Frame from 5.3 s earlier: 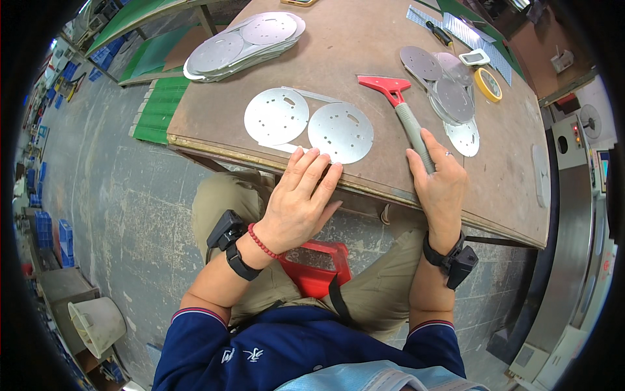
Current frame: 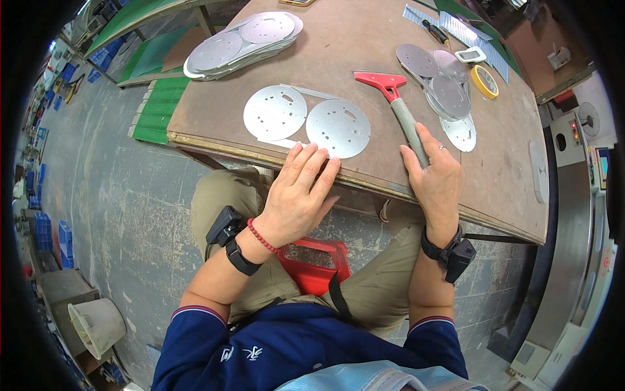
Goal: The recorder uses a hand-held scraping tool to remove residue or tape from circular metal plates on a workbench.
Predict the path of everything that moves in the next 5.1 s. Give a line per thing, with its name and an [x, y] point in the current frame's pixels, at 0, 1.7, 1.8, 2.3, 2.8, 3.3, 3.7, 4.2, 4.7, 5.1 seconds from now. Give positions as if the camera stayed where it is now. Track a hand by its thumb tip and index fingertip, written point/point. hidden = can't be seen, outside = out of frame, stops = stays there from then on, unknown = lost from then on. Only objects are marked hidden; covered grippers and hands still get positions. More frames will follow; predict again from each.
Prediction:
red scraper with grey handle: [401, 109] [403, 112] [403, 112] [403, 112] [402, 114] [421, 145] [418, 158] [416, 159] [413, 151] [411, 160]
double-disc metal plate: [306, 120] [316, 149] [316, 149] [317, 152] [317, 149] [307, 146] stops
right hand: [406, 152]/[421, 128] [403, 153]/[419, 127] [403, 153]/[419, 127] [404, 154]/[420, 127] [412, 152]/[422, 130] [454, 170]/[450, 158] [453, 181]/[449, 168] [449, 182]/[446, 169] [448, 178]/[446, 165] [446, 184]/[444, 170]

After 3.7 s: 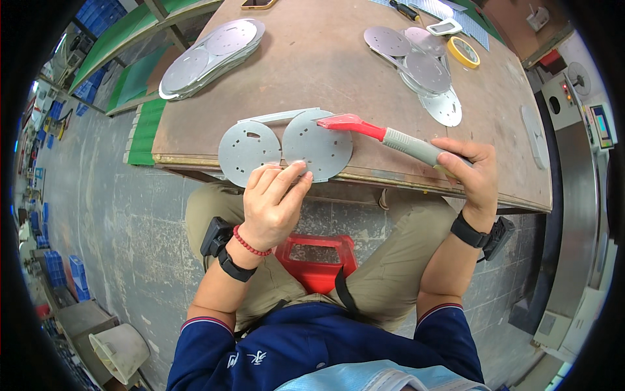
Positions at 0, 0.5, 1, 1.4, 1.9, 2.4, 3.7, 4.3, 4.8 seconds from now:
red scraper with grey handle: [398, 141] [397, 142] [393, 134] [391, 144] [398, 150] [421, 96] [405, 102] stops
double-disc metal plate: [282, 148] [281, 149] [281, 149] [281, 149] [281, 150] [281, 149] [290, 150] [290, 150] [306, 198]
right hand: [440, 159]/[434, 146] [435, 161]/[431, 148] [434, 157]/[431, 143] [432, 164]/[429, 149] [439, 170]/[437, 155] [450, 131]/[452, 120] [346, 181]/[336, 145] [347, 181]/[336, 147] [348, 206]/[352, 153]

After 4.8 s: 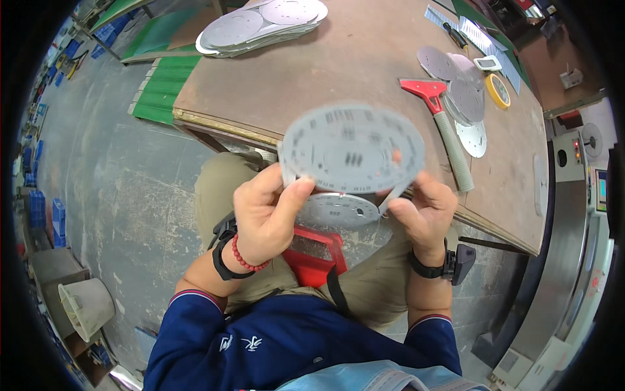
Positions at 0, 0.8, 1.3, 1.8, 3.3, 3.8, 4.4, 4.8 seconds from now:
double-disc metal plate: [342, 192] [362, 173] [357, 175] [357, 175] [465, 206] [384, 182] [312, 253] hidden
left hand: [304, 190]/[313, 172] [348, 215]/[327, 140] [327, 187]/[323, 145] [327, 186]/[324, 145] [308, 168]/[314, 135] [329, 192]/[330, 149] [269, 218]/[298, 211] [141, 162]/[159, 158]
right hand: [380, 209]/[394, 158] [398, 176]/[393, 171] [395, 177]/[390, 174] [395, 177]/[391, 174] [374, 164]/[374, 158] [391, 197]/[393, 189] [350, 241]/[345, 239] [350, 225]/[353, 225]

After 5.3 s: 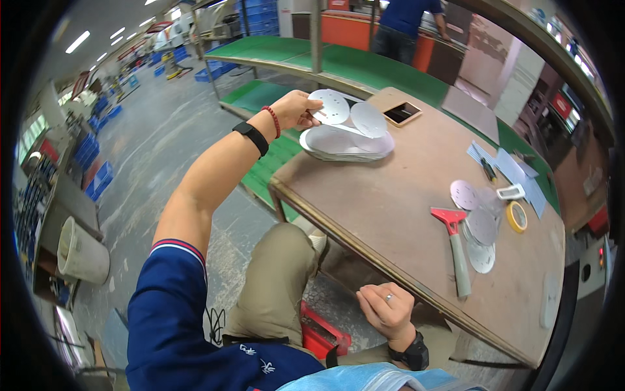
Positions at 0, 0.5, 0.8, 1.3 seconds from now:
double-disc metal plate: [350, 114] [369, 144] [460, 184] [460, 184]
left hand: [324, 105]/[323, 111] [323, 118]/[308, 107] [385, 167]/[377, 151] [423, 193]/[414, 179]
right hand: [363, 296]/[366, 293] [382, 290]/[391, 288] [371, 291]/[378, 288] [369, 289]/[376, 292]

